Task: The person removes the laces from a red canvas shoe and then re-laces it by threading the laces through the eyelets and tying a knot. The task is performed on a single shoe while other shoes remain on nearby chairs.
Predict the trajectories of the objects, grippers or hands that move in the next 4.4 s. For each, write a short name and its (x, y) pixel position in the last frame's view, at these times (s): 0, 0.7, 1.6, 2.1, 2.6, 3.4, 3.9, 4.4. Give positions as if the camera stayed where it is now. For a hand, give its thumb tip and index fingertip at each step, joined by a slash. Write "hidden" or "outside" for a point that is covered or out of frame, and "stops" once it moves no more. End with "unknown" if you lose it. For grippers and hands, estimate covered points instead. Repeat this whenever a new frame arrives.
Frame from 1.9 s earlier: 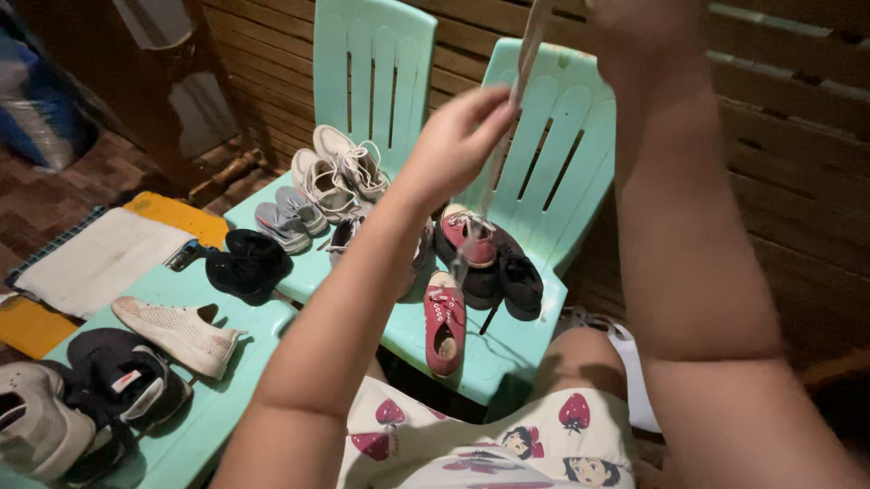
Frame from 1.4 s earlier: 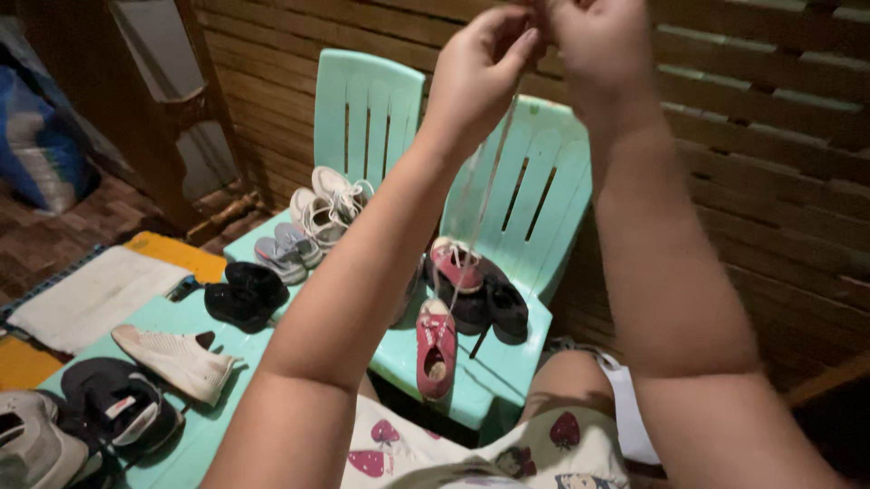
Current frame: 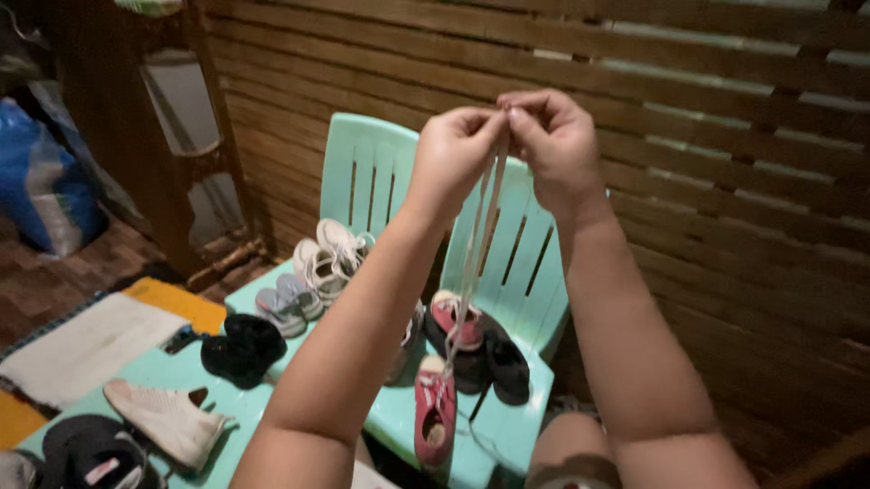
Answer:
white shoelace: (477, 244) (466, 255) (438, 379) (435, 392) (423, 355) (472, 274) (419, 390) (428, 402)
left hand: (505, 115)/(513, 122) (497, 99)/(499, 117) (436, 376)/(429, 375) (445, 372)/(441, 376) (454, 270)/(455, 277) (530, 115)/(539, 135) (457, 321)/(451, 328) (414, 387)/(411, 390)
right hand: (517, 112)/(511, 102) (517, 135)/(506, 114) (448, 396)/(447, 386) (446, 414)/(448, 408) (468, 355)/(468, 355) (528, 159)/(515, 163) (463, 359)/(454, 356) (438, 390)/(423, 376)

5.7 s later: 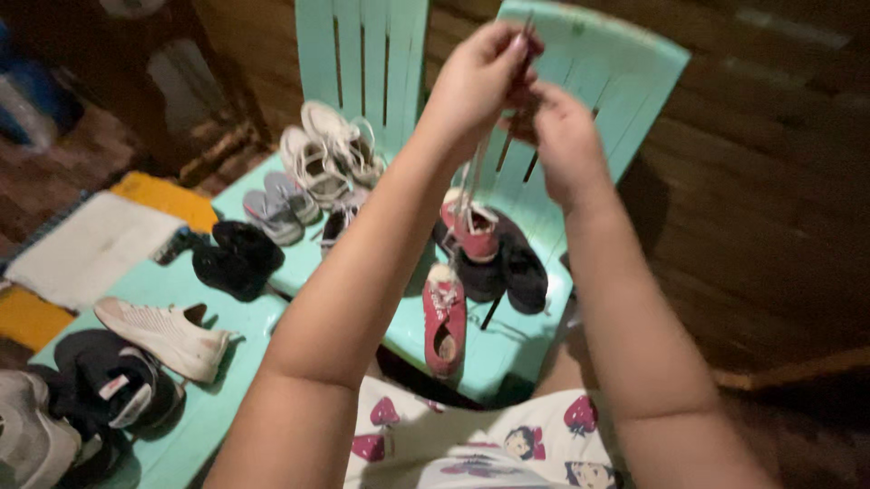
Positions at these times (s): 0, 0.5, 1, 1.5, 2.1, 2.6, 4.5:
white shoelace: (470, 183) (524, 120) (522, 123) (525, 122) (498, 119) (498, 189) (492, 119)
left hand: (523, 41)/(538, 51) outside outside outside outside (527, 55)/(518, 68) outside
right hand: (534, 105)/(513, 91) outside outside outside (544, 56)/(533, 44) (460, 281)/(466, 277) outside

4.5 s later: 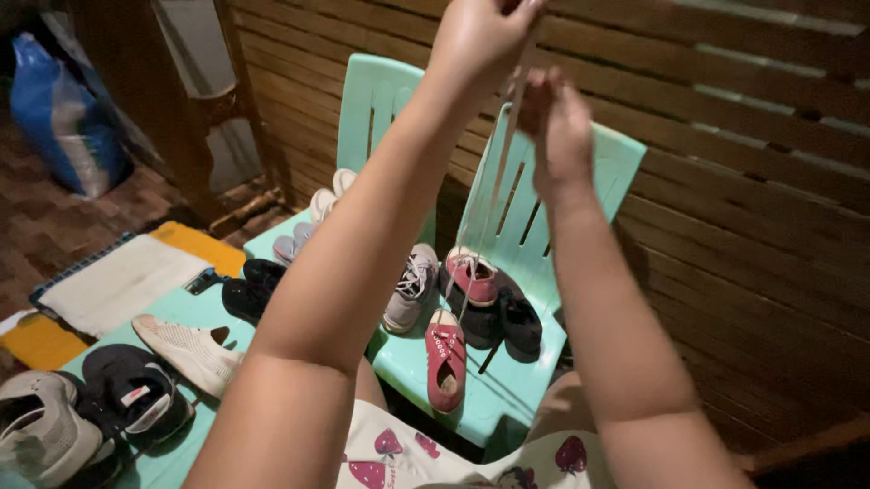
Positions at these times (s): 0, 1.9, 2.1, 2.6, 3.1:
white shoelace: (492, 177) (474, 315) (483, 320) (428, 336) (434, 337)
left hand: outside/(529, 8) (424, 222)/(422, 217) (318, 243)/(318, 242) (438, 349)/(429, 348) (442, 344)/(422, 334)
right hand: (549, 87)/(518, 90) (529, 194)/(530, 199) (589, 202)/(586, 209) (433, 332)/(434, 331) (442, 344)/(444, 343)

